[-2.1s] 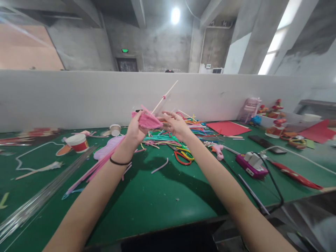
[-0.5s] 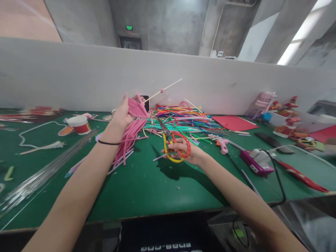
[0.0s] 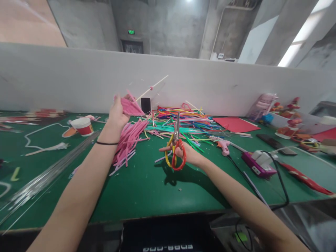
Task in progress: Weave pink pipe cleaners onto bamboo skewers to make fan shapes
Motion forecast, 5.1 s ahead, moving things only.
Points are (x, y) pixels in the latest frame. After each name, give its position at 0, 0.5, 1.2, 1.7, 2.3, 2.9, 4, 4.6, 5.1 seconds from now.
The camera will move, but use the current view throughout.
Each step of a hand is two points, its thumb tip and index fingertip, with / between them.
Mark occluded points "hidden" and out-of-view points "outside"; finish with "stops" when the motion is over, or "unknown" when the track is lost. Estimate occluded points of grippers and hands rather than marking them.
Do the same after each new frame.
pink woven fan on bamboo skewer: (131, 108) (139, 111) (149, 117) (150, 119) (148, 119) (148, 117) (150, 114) (143, 111) (160, 120)
left hand: (115, 94)/(129, 92) (132, 95)/(142, 95) (150, 96)/(158, 101) (152, 100)/(160, 103) (149, 100)/(157, 103) (148, 96)/(156, 101) (150, 90)/(157, 95) (136, 88)/(145, 88) (153, 98)/(163, 104)

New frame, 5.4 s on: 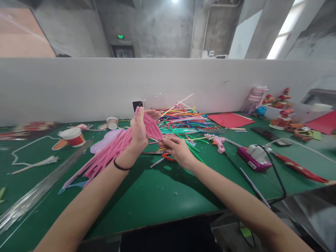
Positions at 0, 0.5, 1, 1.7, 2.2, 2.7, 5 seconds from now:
pink woven fan on bamboo skewer: (152, 127) (158, 128) (160, 139) (160, 146) (161, 147) (160, 147) (162, 167)
left hand: (142, 107)/(154, 112) (147, 110)/(157, 112) (148, 135)/(153, 131) (160, 144)/(160, 142) (160, 145)/(162, 142) (160, 143)/(161, 141) (149, 141)/(153, 143)
right hand: (164, 139)/(162, 141) (170, 137)/(172, 139) (174, 134)/(175, 137) (166, 141)/(164, 141) (166, 140)/(163, 141) (165, 140)/(162, 142) (189, 183)/(179, 177)

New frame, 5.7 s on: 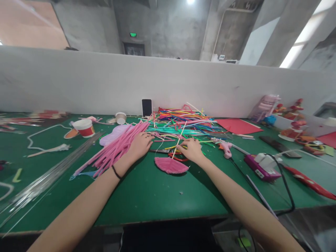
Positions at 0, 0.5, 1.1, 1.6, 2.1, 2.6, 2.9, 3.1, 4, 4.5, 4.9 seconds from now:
single pink pipe cleaner: hidden hidden hidden hidden hidden hidden (134, 129) (132, 126) (183, 150) (189, 134) (194, 141)
left hand: (152, 142)/(156, 140) (152, 139)/(152, 141) (167, 151)/(168, 152) (145, 138)/(146, 137) (138, 140)/(135, 144) (131, 134)/(130, 132) (139, 128)/(138, 128) (137, 125)/(135, 123) (168, 142)/(165, 147) (162, 140)/(159, 145) (157, 142)/(155, 149)
right hand: (176, 145)/(179, 148) (176, 148)/(173, 148) (170, 159)/(173, 158) (172, 154)/(174, 154) (193, 138)/(190, 138) (187, 144)/(183, 139) (187, 141)/(183, 138) (186, 141)/(182, 139) (170, 149)/(167, 143) (197, 125)/(189, 133) (207, 124)/(200, 134)

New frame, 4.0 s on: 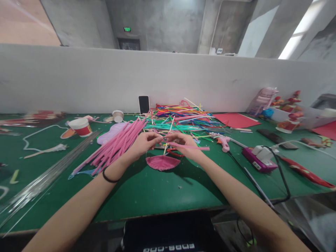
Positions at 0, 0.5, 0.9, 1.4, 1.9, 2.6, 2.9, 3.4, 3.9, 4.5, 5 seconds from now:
pink woven fan on bamboo skewer: (163, 162) (163, 162) (163, 162) (163, 162) (163, 162) (159, 165) (159, 165) (154, 172) (160, 170) (161, 161) (161, 164)
single pink pipe cleaner: (181, 145) (186, 129) (192, 136) (184, 141) (180, 144) (175, 137) (171, 136) (169, 139) (171, 136) (172, 136) (162, 132)
left hand: (165, 138)/(163, 143) (160, 136)/(157, 141) (155, 138)/(153, 145) (157, 152)/(158, 152) (154, 148)/(154, 150) (158, 149)/(159, 149) (158, 146)/(159, 151) (160, 147)/(159, 150) (161, 145)/(159, 150) (162, 145)/(161, 146) (163, 148)/(160, 143)
right hand: (168, 144)/(165, 139) (194, 120)/(187, 128) (204, 118)/(198, 129) (189, 124)/(187, 135) (182, 130)/(180, 141) (167, 152)/(166, 154) (166, 148)/(166, 154) (161, 157)/(162, 157) (166, 152)/(165, 153) (164, 152)/(165, 153) (163, 150)/(162, 150)

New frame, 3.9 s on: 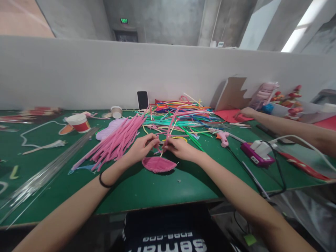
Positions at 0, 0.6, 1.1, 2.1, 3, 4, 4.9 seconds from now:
pink woven fan on bamboo skewer: (159, 165) (160, 156) (160, 159) (156, 157) (145, 146) (147, 148) (154, 148)
single pink pipe cleaner: (170, 132) (171, 131) (161, 128) (150, 129) (149, 136) (148, 132) (161, 120)
left hand: (159, 140)/(158, 145) (161, 141)/(160, 142) (161, 143)/(159, 139) (159, 140)/(157, 140) (144, 132)/(143, 129) (149, 137)/(136, 123) (158, 139)/(151, 119)
right hand: (165, 147)/(164, 148) (163, 147)/(164, 149) (162, 146)/(161, 145) (165, 139)/(167, 142) (164, 148)/(166, 150) (159, 150)/(160, 150) (160, 141)/(158, 135)

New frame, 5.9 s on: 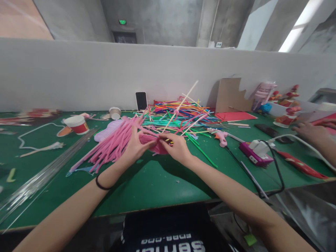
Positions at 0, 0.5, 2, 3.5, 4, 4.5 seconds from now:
pink woven fan on bamboo skewer: (154, 143) (156, 143) (143, 138) (141, 135) stops
single pink pipe cleaner: (158, 135) (145, 119) (137, 110) (130, 109) (132, 106) (128, 100)
left hand: (159, 141)/(149, 123) (161, 142)/(159, 138) (149, 131)/(146, 131) (148, 130)/(143, 130) (149, 130)/(144, 129) (150, 130)/(146, 129)
right hand: (161, 141)/(156, 138) (162, 138)/(160, 137) (157, 143)/(159, 146) (159, 142)/(158, 138) stops

